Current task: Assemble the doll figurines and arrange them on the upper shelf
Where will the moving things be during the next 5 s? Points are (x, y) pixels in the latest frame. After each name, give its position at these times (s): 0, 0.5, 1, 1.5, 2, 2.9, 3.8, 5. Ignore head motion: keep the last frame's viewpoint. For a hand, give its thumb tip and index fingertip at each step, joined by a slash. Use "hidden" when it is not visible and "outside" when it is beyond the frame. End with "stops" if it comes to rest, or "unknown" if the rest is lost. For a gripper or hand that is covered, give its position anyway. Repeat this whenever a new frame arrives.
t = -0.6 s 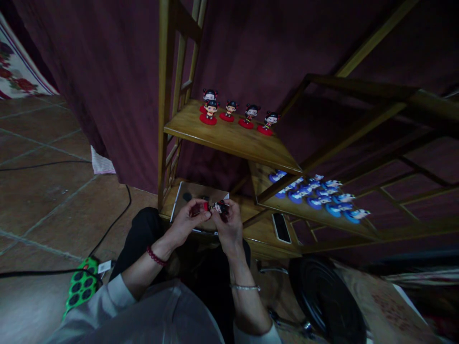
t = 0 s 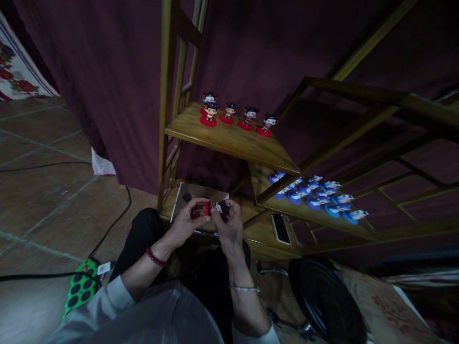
black-haired doll figurine in dark outfit: (219, 207) (219, 208) (218, 209) (218, 209) (219, 209) (219, 201) (225, 192) (258, 147)
round red doll base: (207, 207) (206, 208) (205, 209) (206, 211) (207, 211) (208, 205) (223, 206) (251, 162)
left hand: (212, 218)/(209, 203) (212, 217)/(208, 203) (210, 213)/(209, 206) (208, 209)/(208, 211) (209, 213)/(209, 207) (212, 210)/(212, 197) (224, 205)/(223, 190) (263, 170)/(259, 150)
right hand: (213, 209)/(222, 203) (213, 210)/(221, 203) (213, 211)/(221, 204) (213, 210)/(220, 204) (213, 211)/(221, 203) (217, 208)/(223, 192) (229, 200)/(227, 188) (252, 169)/(255, 150)

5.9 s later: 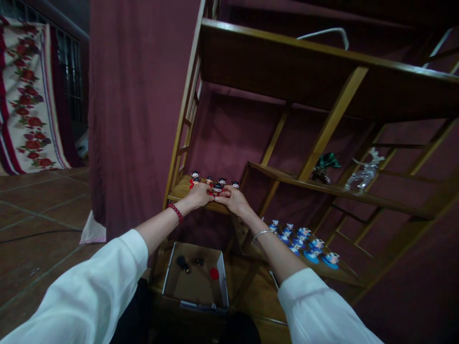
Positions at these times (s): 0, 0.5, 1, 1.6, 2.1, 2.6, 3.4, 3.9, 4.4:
left hand: (214, 199)/(216, 197) (211, 206)/(210, 201) (217, 207)/(211, 197) (220, 204)/(212, 195) (220, 204)/(212, 195) (220, 204)/(213, 195) (217, 238)/(225, 227) unknown
right hand: (213, 199)/(218, 191) (213, 197)/(217, 191) (211, 194)/(215, 189) (211, 194)/(212, 185) (210, 194)/(213, 187) (210, 194)/(212, 188) (238, 206)/(237, 197) (223, 238)/(221, 227) (209, 256)/(208, 243)

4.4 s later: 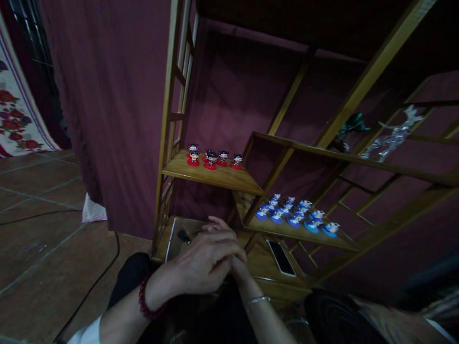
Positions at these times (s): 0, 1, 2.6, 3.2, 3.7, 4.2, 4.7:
black-haired doll figurine with peach face: (186, 240) (186, 240) hidden (193, 248) (191, 252) (190, 255) (190, 258)
left hand: (224, 253)/(236, 255) (203, 267)/(201, 268) (192, 266)/(192, 257) (191, 265)/(192, 258) (189, 253)/(188, 249) (186, 260)/(190, 254) (186, 264)/(190, 255)
right hand: (211, 232)/(209, 220) (208, 261)/(204, 257) (190, 250)/(187, 246) (193, 250)/(192, 248) (193, 255)/(191, 251) unknown

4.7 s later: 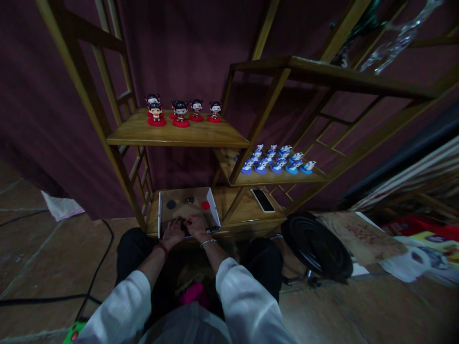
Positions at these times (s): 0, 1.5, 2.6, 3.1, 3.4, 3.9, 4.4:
black-haired doll figurine with peach face: (184, 225) (185, 225) (184, 224) (183, 218) (180, 214) (179, 212) (180, 210)

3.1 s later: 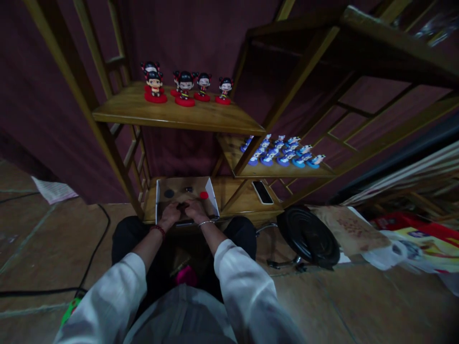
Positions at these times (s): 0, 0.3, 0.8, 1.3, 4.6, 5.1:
black-haired doll figurine with peach face: (181, 207) (179, 204) (178, 201) (180, 199) (190, 200) (192, 202)
left hand: (178, 210)/(182, 207) (177, 206)/(179, 201) (177, 202)/(177, 196) (179, 199)/(178, 195) (188, 213)/(189, 202) (187, 212)/(188, 205)

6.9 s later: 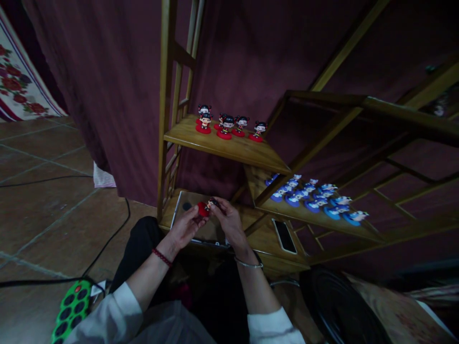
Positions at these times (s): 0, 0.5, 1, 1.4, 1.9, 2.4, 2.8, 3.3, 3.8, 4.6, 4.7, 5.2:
black-haired doll figurine with peach face: (211, 205) (215, 203) (215, 202) (215, 202) (219, 204) (221, 207) (222, 208) (221, 210) (219, 206) stops
round red doll base: (203, 209) (203, 208) (203, 208) (203, 209) (207, 212) (208, 212) (209, 214) (209, 215) (209, 213) (211, 214) (211, 213) (215, 211)
left hand: (200, 207)/(204, 207) (198, 206)/(207, 205) (198, 206)/(207, 208) (199, 206)/(206, 211) (202, 208)/(210, 210) (205, 210)/(212, 210) (208, 213)/(213, 210) (208, 215)/(211, 210) (208, 214)/(211, 208) (211, 213)/(216, 210) (211, 212)/(217, 208) (212, 209)/(217, 203)
right hand: (211, 205)/(211, 199) (212, 208)/(214, 195) (211, 208)/(214, 194) (211, 207)/(213, 194) (212, 210)/(215, 197) (214, 213)/(217, 200) (215, 214)/(217, 201) (214, 214)/(215, 202) (214, 212)/(213, 198) (217, 213)/(215, 197) (218, 212)/(216, 195) (221, 213)/(219, 190)

